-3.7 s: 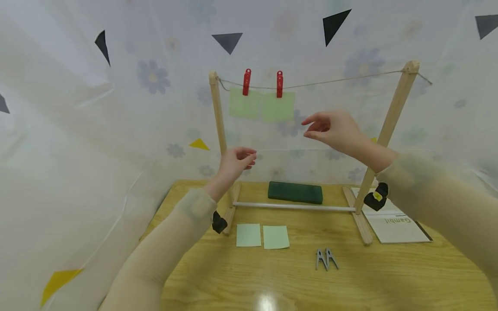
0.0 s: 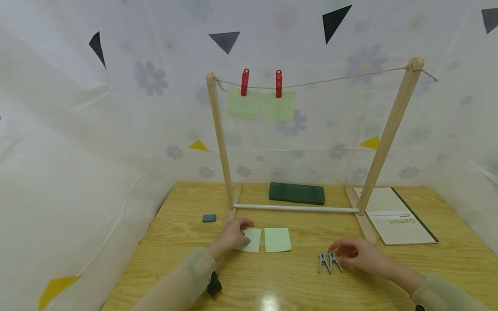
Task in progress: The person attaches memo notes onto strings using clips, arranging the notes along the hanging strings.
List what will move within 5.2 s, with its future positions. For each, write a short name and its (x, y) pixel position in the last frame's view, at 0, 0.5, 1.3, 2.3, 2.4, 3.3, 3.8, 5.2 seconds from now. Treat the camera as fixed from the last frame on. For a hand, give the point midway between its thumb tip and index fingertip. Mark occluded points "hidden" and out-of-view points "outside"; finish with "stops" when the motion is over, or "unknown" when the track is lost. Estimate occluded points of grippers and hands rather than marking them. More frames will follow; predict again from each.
light green memo note: (249, 240) (249, 240) (249, 240) (246, 243) (247, 243) (246, 245) (249, 240) (276, 224)
gray clothespin clip: (334, 260) (334, 262) (337, 263) (338, 264) (338, 264) (344, 251) (345, 233) (352, 199)
left hand: (254, 234) (254, 235) (254, 236) (250, 232) (250, 232) (247, 232) (247, 229) (270, 213)
right hand: (335, 256) (339, 264) (339, 268) (338, 270) (339, 271) (342, 252) (344, 234) (358, 192)

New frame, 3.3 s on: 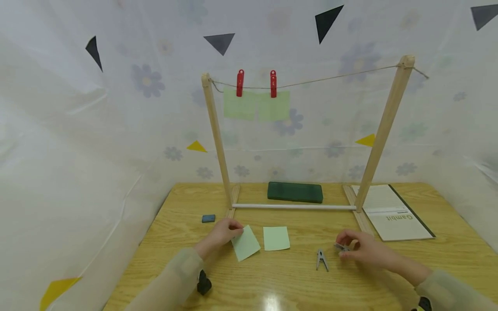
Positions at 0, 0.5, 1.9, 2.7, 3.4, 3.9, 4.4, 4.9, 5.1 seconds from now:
light green memo note: (245, 244) (248, 239) (273, 223) (290, 205) (300, 188) (300, 176) (304, 167) (310, 156) (308, 151)
gray clothespin clip: (342, 248) (342, 230) (348, 196) (343, 175) (340, 156) (341, 145) (340, 129) (340, 115) (338, 111)
left hand: (246, 231) (246, 228) (268, 211) (283, 195) (292, 179) (291, 168) (295, 158) (298, 152) (297, 147)
right hand: (340, 249) (342, 231) (354, 190) (351, 168) (349, 149) (349, 137) (349, 121) (348, 107) (348, 102)

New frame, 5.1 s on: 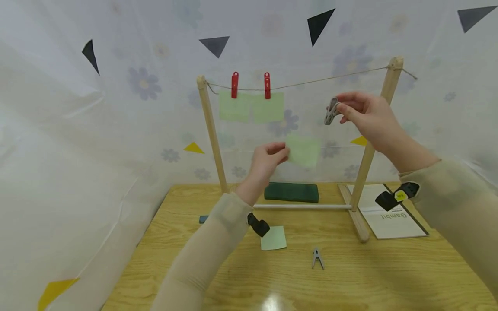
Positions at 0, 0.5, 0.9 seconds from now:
light green memo note: (303, 151) (303, 139) (300, 128)
gray clothespin clip: (331, 111) (329, 97) (322, 80)
left hand: (291, 147) (291, 136) (289, 127)
right hand: (340, 103) (336, 86) (328, 70)

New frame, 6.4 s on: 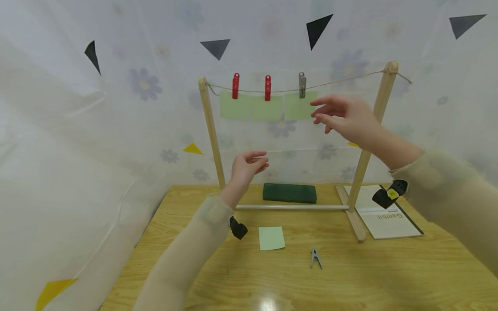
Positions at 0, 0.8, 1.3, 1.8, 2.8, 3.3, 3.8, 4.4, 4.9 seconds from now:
left hand: (270, 156) (266, 176) (266, 193) (268, 208) (267, 226) (266, 231) (266, 233) stops
right hand: (316, 111) (309, 154) (308, 175) (310, 195) (312, 223) (313, 236) (315, 245) (315, 255) (315, 260)

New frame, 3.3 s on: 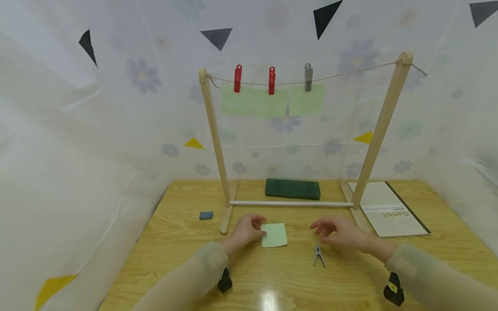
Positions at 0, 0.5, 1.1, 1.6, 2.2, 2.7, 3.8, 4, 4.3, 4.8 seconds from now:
light green memo note: (274, 235) (273, 235) (275, 235) (275, 234) (274, 234) (274, 234) (276, 235) (279, 232) (286, 223) (303, 202)
gray clothespin clip: (318, 256) (318, 256) (318, 256) (319, 256) (318, 256) (322, 253) (331, 237) (336, 229) (346, 212) (360, 188)
left hand: (269, 228) (269, 230) (269, 233) (269, 233) (269, 233) (269, 233) (269, 226) (272, 223) (279, 215) (293, 198)
right hand: (317, 234) (318, 244) (319, 254) (319, 259) (319, 261) (320, 260) (328, 238) (335, 229) (346, 212) (363, 184)

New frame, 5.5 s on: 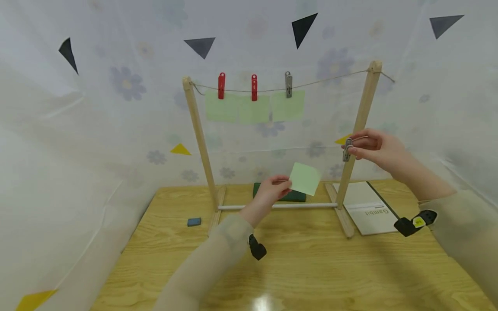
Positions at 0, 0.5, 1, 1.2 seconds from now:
light green memo note: (304, 179) (312, 164) (317, 147) (321, 143)
gray clothespin clip: (347, 149) (349, 124) (350, 103) (350, 95)
left hand: (294, 180) (301, 167) (306, 153) (309, 148)
right hand: (352, 146) (355, 120) (355, 100) (356, 90)

